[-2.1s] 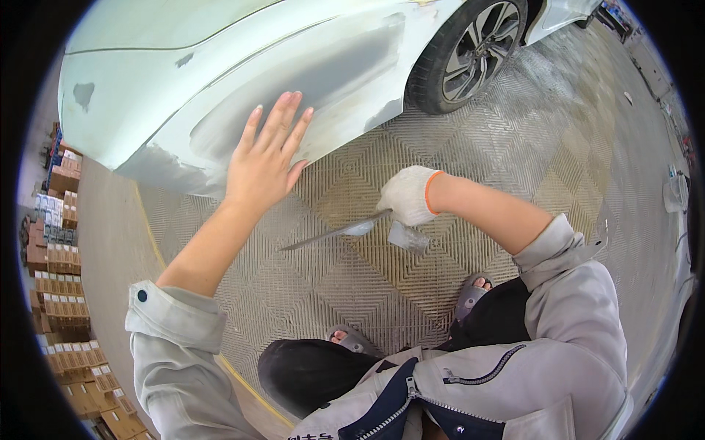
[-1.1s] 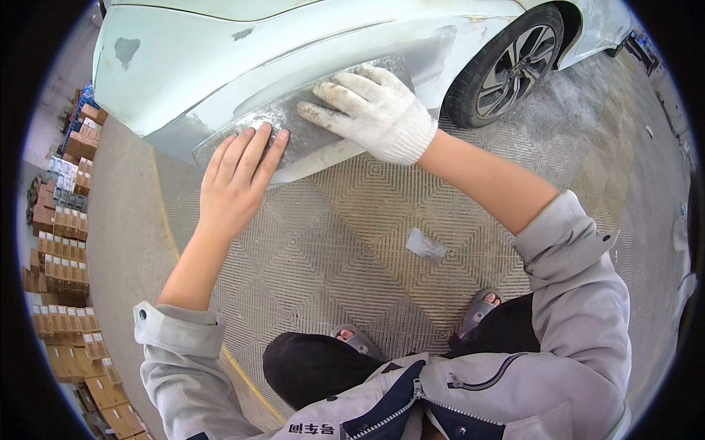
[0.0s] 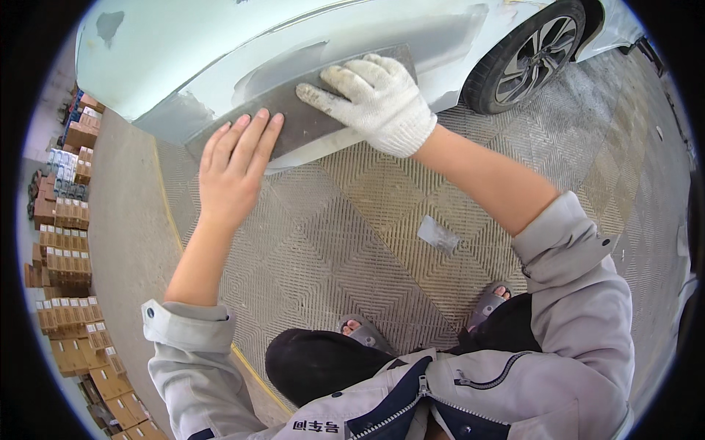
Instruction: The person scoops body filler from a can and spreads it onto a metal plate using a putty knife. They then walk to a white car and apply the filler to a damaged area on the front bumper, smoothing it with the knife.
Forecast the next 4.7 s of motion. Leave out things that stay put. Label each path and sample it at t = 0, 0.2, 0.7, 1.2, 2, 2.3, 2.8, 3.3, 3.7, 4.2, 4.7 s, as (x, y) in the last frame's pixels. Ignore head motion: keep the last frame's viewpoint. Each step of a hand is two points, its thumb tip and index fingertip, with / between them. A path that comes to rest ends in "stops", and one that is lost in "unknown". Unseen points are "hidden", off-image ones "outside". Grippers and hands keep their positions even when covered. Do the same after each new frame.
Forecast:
long flat metal spreader blade: (295, 108) (318, 126) (289, 104) (339, 107) (356, 107) (348, 73) (377, 105) (328, 94) (368, 116) (386, 58) (413, 97)
left hand: (257, 150)/(275, 118) (284, 161)/(302, 133) (252, 145)/(268, 114) (292, 151)/(312, 113) (315, 147)/(339, 115) (306, 110)/(333, 78) (346, 139)/(366, 109) (280, 133)/(306, 103) (335, 151)/(351, 125) (341, 90)/(373, 62) (385, 126)/(405, 100)
right hand: (340, 111)/(308, 95) (353, 121)/(323, 110) (332, 104)/(297, 88) (382, 95)/(348, 80) (396, 93)/(369, 80) (394, 67)/(365, 51) (414, 100)/(391, 82) (373, 88)/(342, 74) (399, 108)/(376, 96) (426, 58)/(408, 39) (448, 93)/(428, 78)

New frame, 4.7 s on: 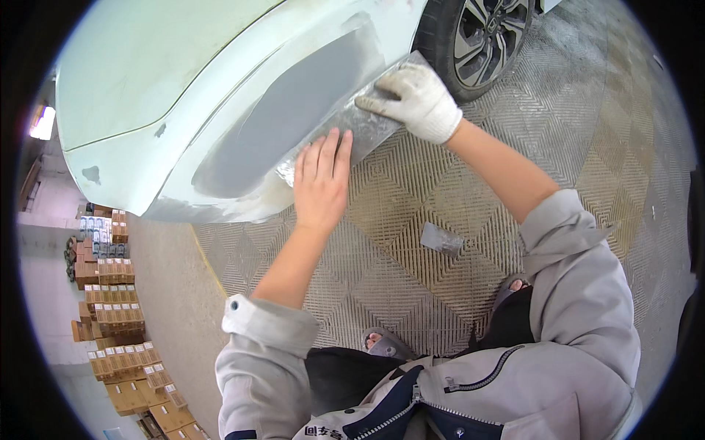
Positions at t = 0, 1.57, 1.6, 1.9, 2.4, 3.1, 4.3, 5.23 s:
long flat metal spreader blade: (352, 125) (334, 93) (337, 98) (362, 112) (340, 56) (371, 115) (347, 134) (327, 143)
left hand: (336, 161)/(345, 131) (306, 141)/(320, 109) (310, 143)/(323, 113) (345, 150)/(353, 124) (310, 107)/(329, 66) (354, 154)/(365, 123) (333, 174)/(341, 143) (315, 181)/(323, 156)
right hand: (388, 107)/(362, 101) (372, 76)/(344, 68) (373, 81)/(345, 74) (393, 97)/(367, 91) (392, 40)/(360, 23) (403, 98)/(378, 91) (383, 110)/(353, 106) (359, 127)/(330, 128)

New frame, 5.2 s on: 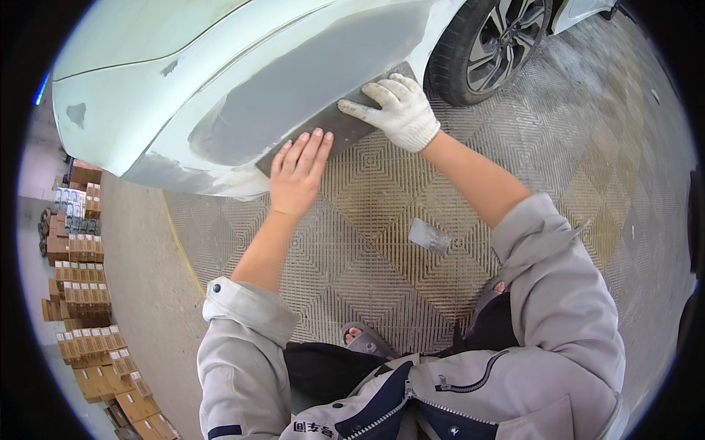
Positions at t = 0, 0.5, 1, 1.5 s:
long flat metal spreader blade: (336, 122) (326, 65) (312, 115) (342, 126)
left hand: (315, 160)/(329, 135) (285, 112)/(310, 72) (285, 159)/(301, 135) (317, 165)/(334, 139)
right hand: (372, 110)/(343, 105) (388, 44)/(348, 26) (354, 101)/(321, 97) (379, 110)/(351, 102)

